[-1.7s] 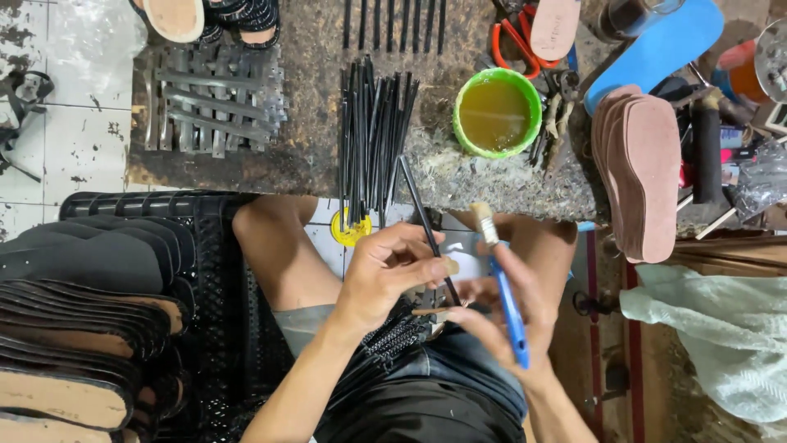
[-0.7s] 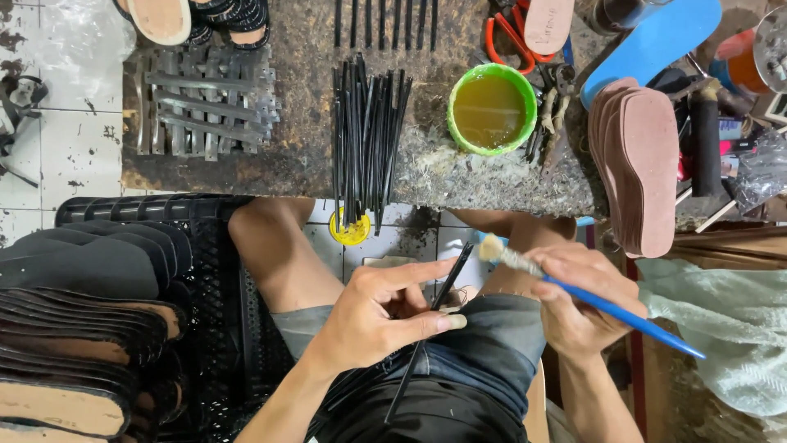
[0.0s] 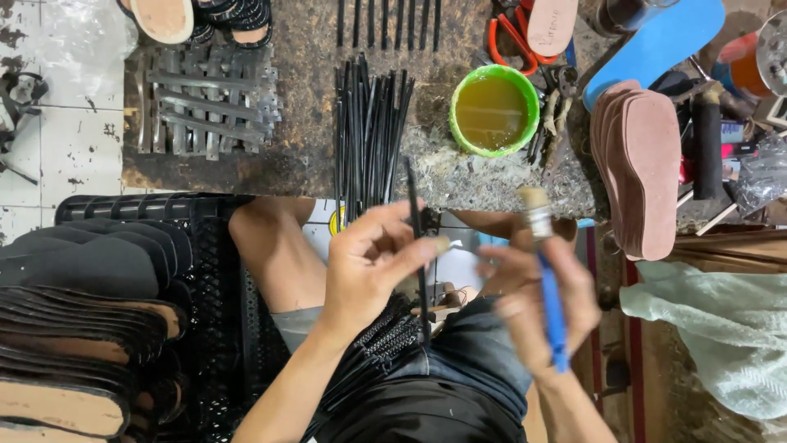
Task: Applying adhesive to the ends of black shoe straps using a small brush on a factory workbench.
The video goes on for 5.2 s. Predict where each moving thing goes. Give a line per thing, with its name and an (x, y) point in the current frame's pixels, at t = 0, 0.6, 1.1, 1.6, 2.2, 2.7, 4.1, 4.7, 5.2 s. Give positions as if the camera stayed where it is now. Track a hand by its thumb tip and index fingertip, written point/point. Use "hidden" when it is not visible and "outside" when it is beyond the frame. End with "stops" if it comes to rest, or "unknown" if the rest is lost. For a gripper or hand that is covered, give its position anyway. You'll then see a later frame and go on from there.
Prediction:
blue-handled glue brush: (548, 281) (539, 320) (528, 325) (526, 277) (511, 212) (510, 210) (518, 224) (516, 257) (513, 271)
thin black shoe strap: (419, 250) (379, 174) (376, 169) (352, 106) outside outside outside hidden hidden
left hand: (438, 251)/(429, 213) (413, 217)/(404, 205) (411, 215)/(399, 204) (385, 132)/(386, 131) outside outside outside (387, 164)/(360, 169) (357, 160)/(352, 146)
right hand: (554, 243)/(524, 231) (487, 309)/(500, 289) (475, 297)/(481, 290) (479, 262)/(484, 253) (470, 200)/(473, 192) (471, 201)/(473, 195) (480, 213)/(480, 207) (475, 246)/(477, 237) (473, 252)/(477, 242)

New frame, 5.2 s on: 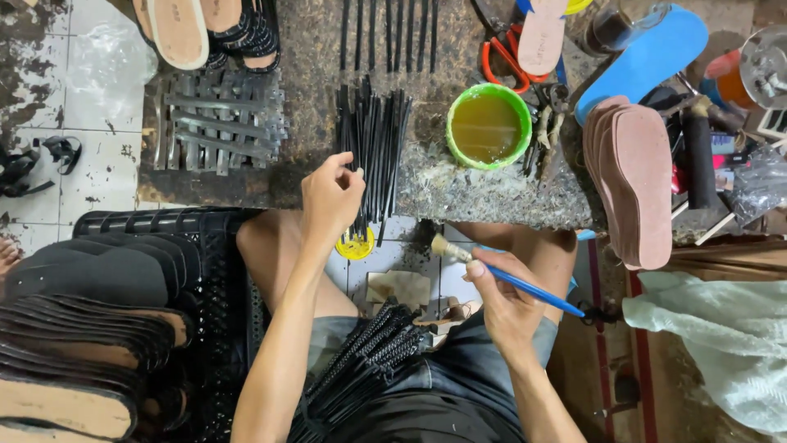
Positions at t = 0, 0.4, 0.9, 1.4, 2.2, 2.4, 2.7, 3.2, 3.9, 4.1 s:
blue-handled glue brush: (508, 278) (462, 259) (504, 305) (564, 305) (572, 290) (502, 293) (507, 297) (522, 321) (529, 263) (527, 248)
thin black shoe strap: hidden (402, 188) (416, 264) (428, 327) (417, 294) (415, 230) (405, 198) (387, 181) (360, 81) (382, 12)
left hand: (360, 174)/(355, 161) (422, 225)/(417, 207) (421, 263)/(423, 255) (440, 314)/(447, 265) (426, 286)/(430, 248) (425, 227)/(416, 202) (437, 245)/(440, 237) (424, 225)/(416, 218) (399, 107)/(394, 102) (404, 15)/(396, 21)
right hand: (468, 260)/(473, 250) (430, 265)/(464, 218) (475, 298)/(487, 272) (521, 296)/(530, 275) (547, 265)/(554, 244) (444, 319)/(501, 250) (472, 285)/(499, 255) (480, 299)/(488, 286) (487, 246)/(491, 239) (485, 231)/(489, 225)

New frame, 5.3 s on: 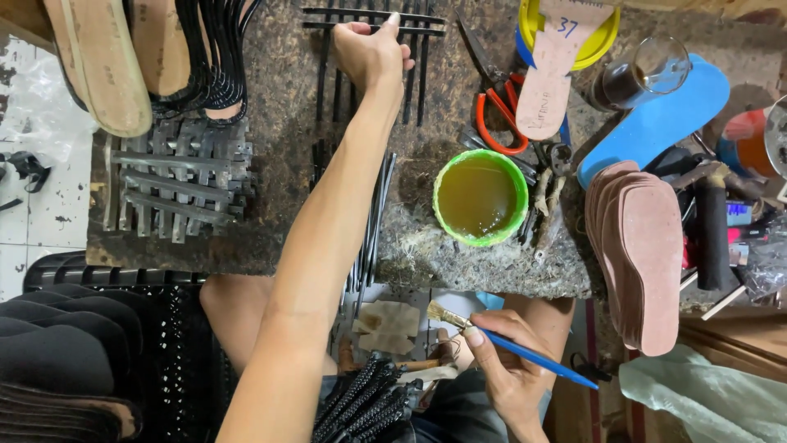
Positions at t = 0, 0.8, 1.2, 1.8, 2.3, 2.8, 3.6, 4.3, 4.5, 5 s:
blue-handled glue brush: (513, 347) (500, 407) (463, 413) outside outside outside (478, 432) outside outside (515, 402)
thin black shoe strap: hidden hidden (363, 313) (388, 428) outside outside (397, 375) (324, 327) (326, 326) (336, 197)
left hand: (388, 20)/(368, 29) (332, 254)/(332, 265) (384, 341)/(381, 334) (400, 434)/(402, 407) outside/(426, 415) outside/(419, 413) (421, 412)/(429, 380) (379, 376)/(376, 349) (371, 369)/(370, 337) (360, 211)/(365, 199)
right hand: (471, 330)/(472, 317) (455, 388)/(456, 373) (426, 422)/(454, 366) outside/(470, 423) outside/(502, 422) (498, 436)/(506, 423) (418, 438)/(475, 396) outside/(460, 435) outside (470, 369)/(476, 363)

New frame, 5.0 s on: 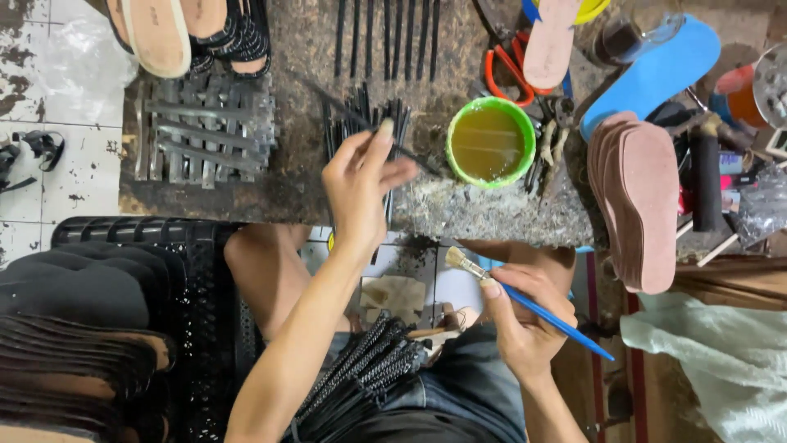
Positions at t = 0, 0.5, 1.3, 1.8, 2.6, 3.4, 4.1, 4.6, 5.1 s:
blue-handled glue brush: (530, 304) (529, 268) (527, 267) (526, 285) (481, 314) (481, 362) (595, 383) (562, 372) (563, 345)
thin black shoe strap: (365, 124) (393, 5) outside outside outside outside outside hidden hidden
thin black shoe strap: hidden hidden hidden hidden hidden (404, 286) (430, 378) (410, 408) (406, 302)
left hand: (388, 135)/(389, 132) (405, 3)/(399, 9) outside/(375, 4) (396, 191)/(351, 189) (362, 185)/(354, 198) (418, 294)/(421, 279) (447, 377)/(446, 317) (441, 386)/(448, 331) (424, 306)/(421, 264)
right hand: (488, 279)/(494, 274) (491, 251)/(493, 242) (490, 253)/(491, 247) (487, 267)/(487, 260) (452, 311)/(464, 270) (432, 372)/(481, 323) (548, 365)/(564, 344) (505, 355)/(512, 332) (540, 336)/(548, 300)

